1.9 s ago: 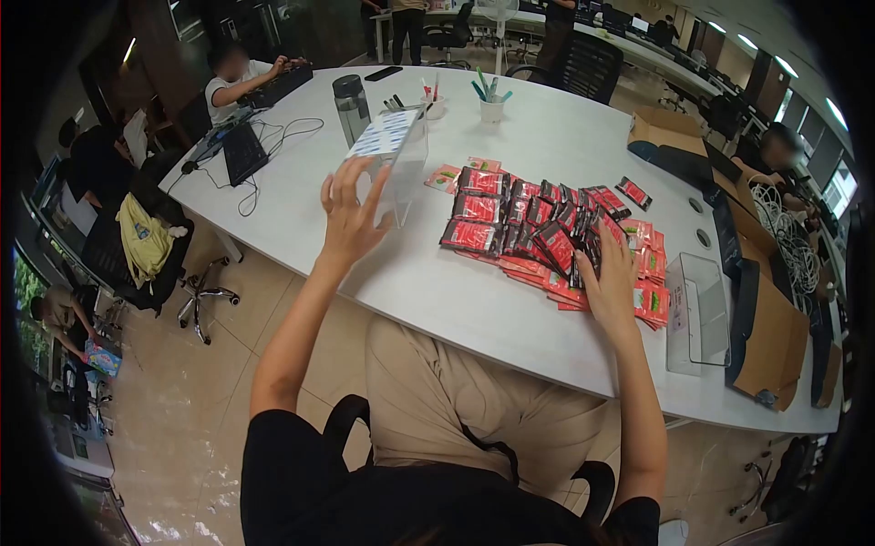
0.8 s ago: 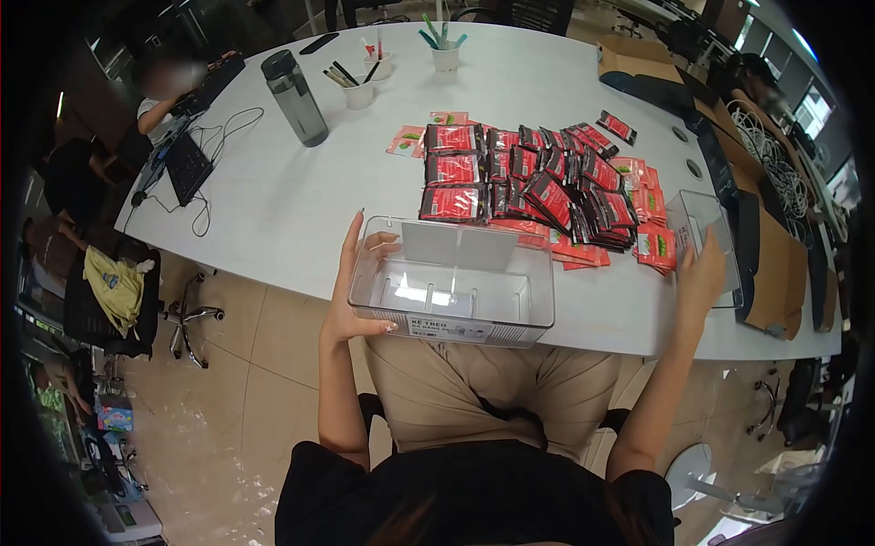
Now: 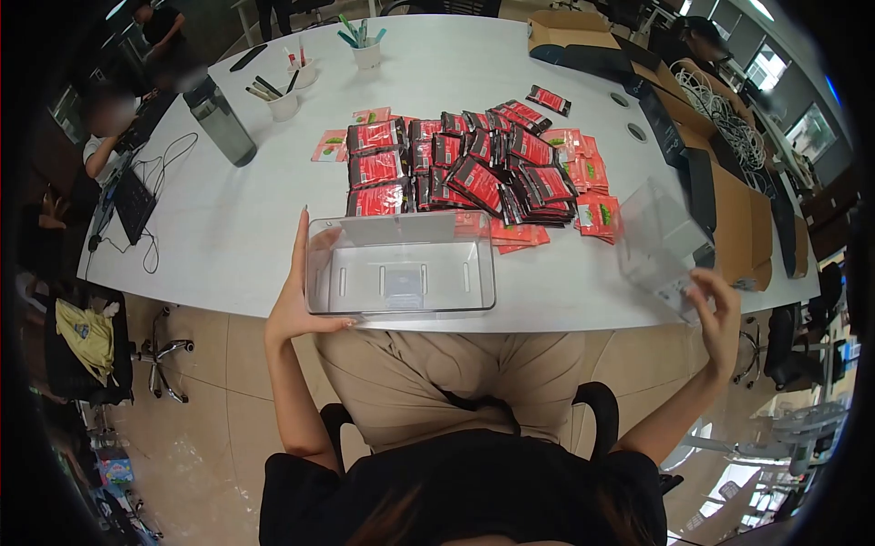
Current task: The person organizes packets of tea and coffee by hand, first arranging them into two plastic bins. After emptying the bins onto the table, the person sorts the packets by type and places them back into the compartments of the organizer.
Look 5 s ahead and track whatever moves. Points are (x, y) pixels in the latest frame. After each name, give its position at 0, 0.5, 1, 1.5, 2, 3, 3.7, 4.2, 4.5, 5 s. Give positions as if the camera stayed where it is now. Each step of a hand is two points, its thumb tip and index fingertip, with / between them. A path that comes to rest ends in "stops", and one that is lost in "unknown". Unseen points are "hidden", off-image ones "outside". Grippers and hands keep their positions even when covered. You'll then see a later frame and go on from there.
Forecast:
clear plastic bin: (664, 248) (585, 281) (571, 265) stops
left hand: (350, 323)/(306, 212) (320, 330)/(268, 278) outside unknown
right hand: (691, 292)/(693, 278) (598, 328)/(591, 316) (751, 389)/(803, 300) unknown

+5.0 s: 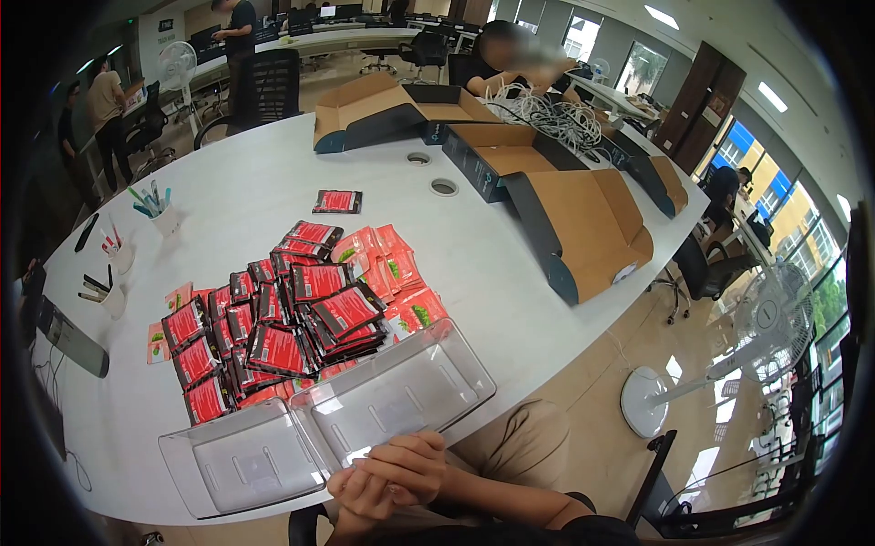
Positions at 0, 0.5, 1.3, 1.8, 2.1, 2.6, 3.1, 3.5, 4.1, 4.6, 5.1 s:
heap of red, black and pink packets: (287, 321) (287, 321) (287, 321) (282, 315) (276, 319) (272, 316) (259, 322) (266, 320) (239, 334) (257, 317) (275, 301)
left hand: (391, 478)/(387, 467) (396, 478)/(390, 471) (455, 505)/(458, 495) (448, 466)/(437, 435) (453, 466)/(442, 436) (450, 465)/(439, 435) (452, 466)/(438, 437) (450, 466)/(437, 440) outside (188, 368)/(156, 312) (227, 360)/(203, 285)
right hand: (385, 484)/(365, 454) (389, 482)/(369, 456) (381, 410)/(357, 365) (377, 355)/(309, 281) (369, 341)/(304, 281) (331, 339)/(262, 300) (316, 284)/(288, 258) (351, 230)/(349, 217) (310, 350)/(260, 288) (300, 364)/(235, 313) (276, 312)/(244, 300)

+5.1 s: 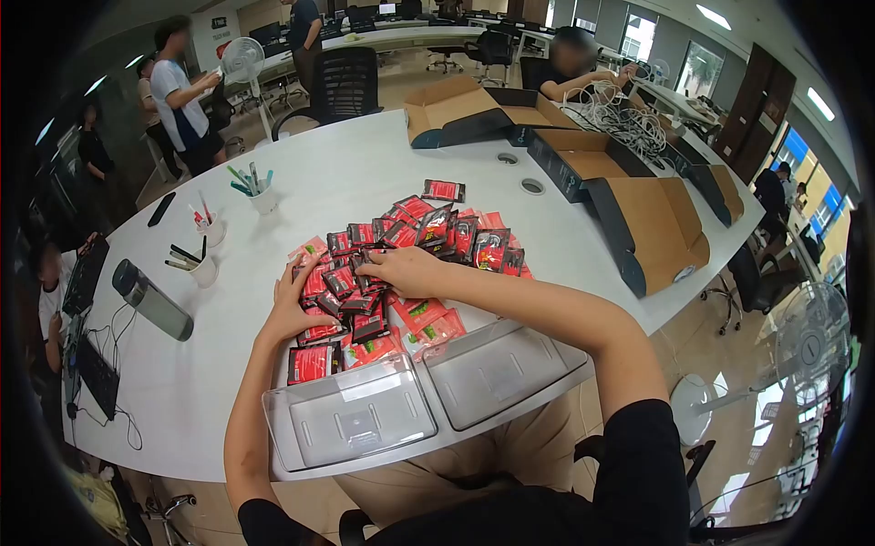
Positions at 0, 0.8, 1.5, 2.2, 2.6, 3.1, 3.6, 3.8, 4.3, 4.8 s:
left hand: (335, 326)/(317, 258) (340, 325)/(322, 289) (342, 337)/(320, 260) (306, 286)/(318, 255) (249, 247)/(256, 249) (283, 277)/(258, 273) (340, 344)/(330, 267) (346, 341)/(339, 272) (349, 329)/(341, 264) (333, 319)/(344, 278)
right hand: (390, 285)/(361, 273) (432, 236)/(435, 185) (446, 271)/(391, 247) (411, 256)/(383, 235) (486, 202)/(469, 178) (462, 260)/(455, 222) (433, 297)/(391, 235) (414, 265)/(384, 237) (405, 257)/(395, 245) (400, 199)/(410, 196)

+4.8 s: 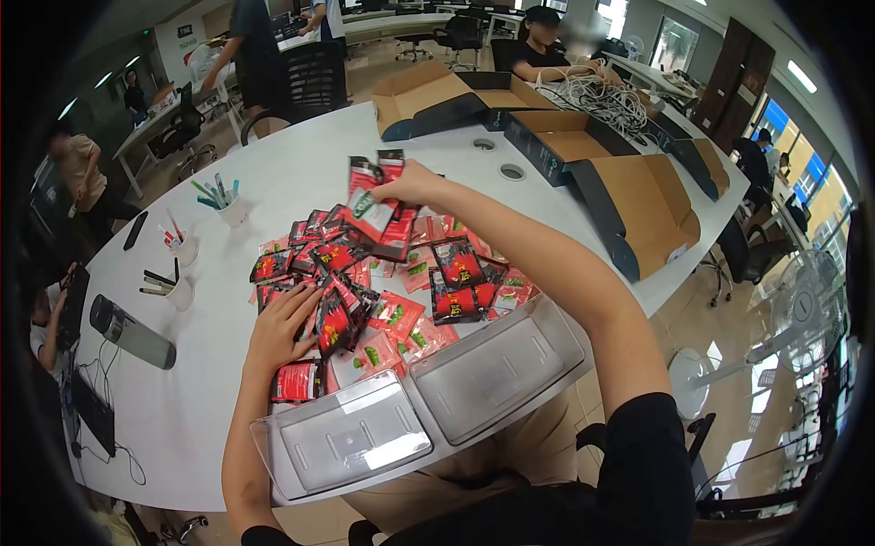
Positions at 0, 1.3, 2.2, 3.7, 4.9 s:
heap of red, black and pink packets: (376, 280) (374, 271) (390, 268) (335, 290) (364, 266)
left hand: (313, 335)/(319, 291) (291, 325)/(278, 275) (293, 329)/(275, 267) (261, 283)/(230, 262) (332, 333)/(343, 305)
right hand: (371, 200)/(382, 195) (340, 255)/(316, 247) (432, 241)/(419, 178) (376, 234)/(375, 202) (455, 283)/(431, 229)

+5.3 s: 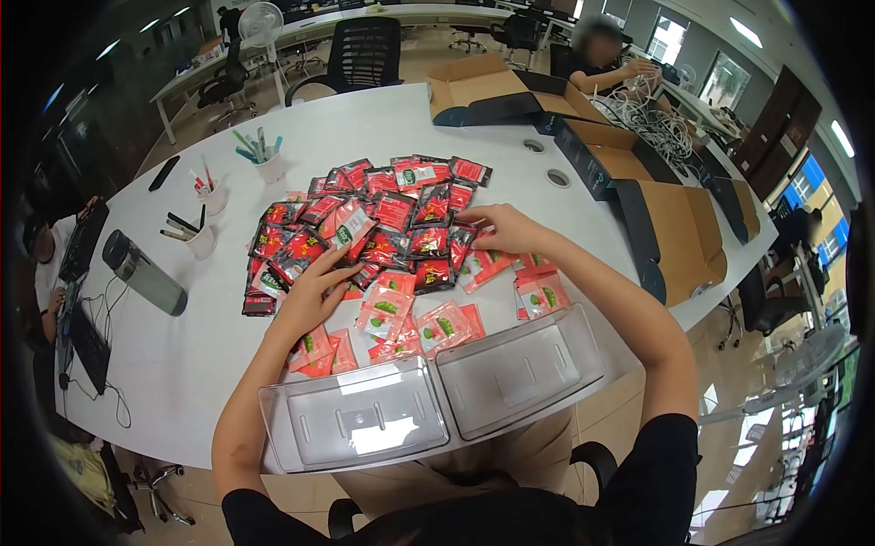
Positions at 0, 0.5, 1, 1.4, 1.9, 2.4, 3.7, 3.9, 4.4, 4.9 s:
clear plastic bin: (354, 415) (354, 415) (354, 415) (354, 415) (354, 415) (354, 415) (360, 397) stops
clear plastic bin: (518, 370) (518, 370) (518, 370) (518, 370) (518, 370) (518, 370) (520, 351) stops
heap of red, black and pink packets: (386, 246) (376, 244) (370, 250) (375, 250) (368, 251) (375, 239) stops
left hand: (342, 287)/(358, 266) (343, 289)/(359, 269) (338, 291)/(352, 275) (295, 254)/(268, 234) (318, 261)/(293, 231) (273, 246)/(275, 241) (351, 452)/(302, 442) (351, 453)/(301, 443) (311, 482)/(260, 412) (314, 471)/(262, 410)
right hand: (478, 250)/(457, 217) (554, 316)/(522, 248) (496, 260)/(499, 211) (425, 217)/(422, 172) (394, 243)/(379, 198) (456, 315)/(437, 271) (493, 390)/(493, 384) (532, 358)/(529, 350) (515, 268)/(501, 243) (548, 238)/(538, 226)

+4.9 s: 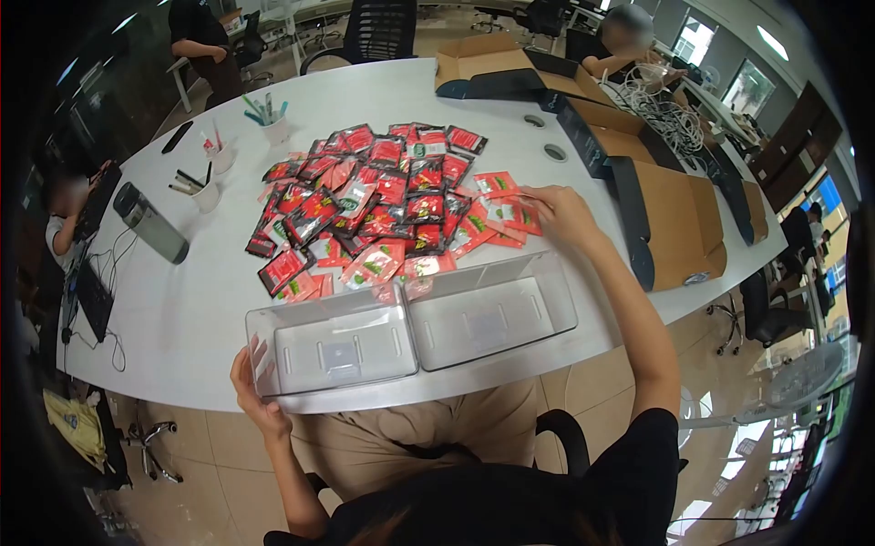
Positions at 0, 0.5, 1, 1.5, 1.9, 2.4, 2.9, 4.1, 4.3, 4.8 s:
bunch of pink Cozy tea packets: (511, 217) (510, 210) (533, 219) (468, 266) (491, 241) (474, 273) (394, 332) (248, 306) (299, 306) (304, 306)
left hand: (274, 403)/(240, 346) (266, 396)/(238, 343) (305, 382)/(294, 362) (434, 309)/(411, 255) (316, 276)/(305, 241) (306, 270)/(298, 237) (326, 395)/(313, 373) (230, 342)/(222, 337) (266, 332)/(252, 323) (269, 327)/(260, 290)
right hand: (531, 204)/(523, 192) (514, 223)/(509, 211) (541, 214)/(531, 215) (471, 277)/(466, 239) (486, 262)/(485, 245) (458, 300)/(463, 255) (377, 364)/(362, 331) (321, 321)/(316, 307) (325, 316)/(313, 293) (319, 322)/(302, 282)

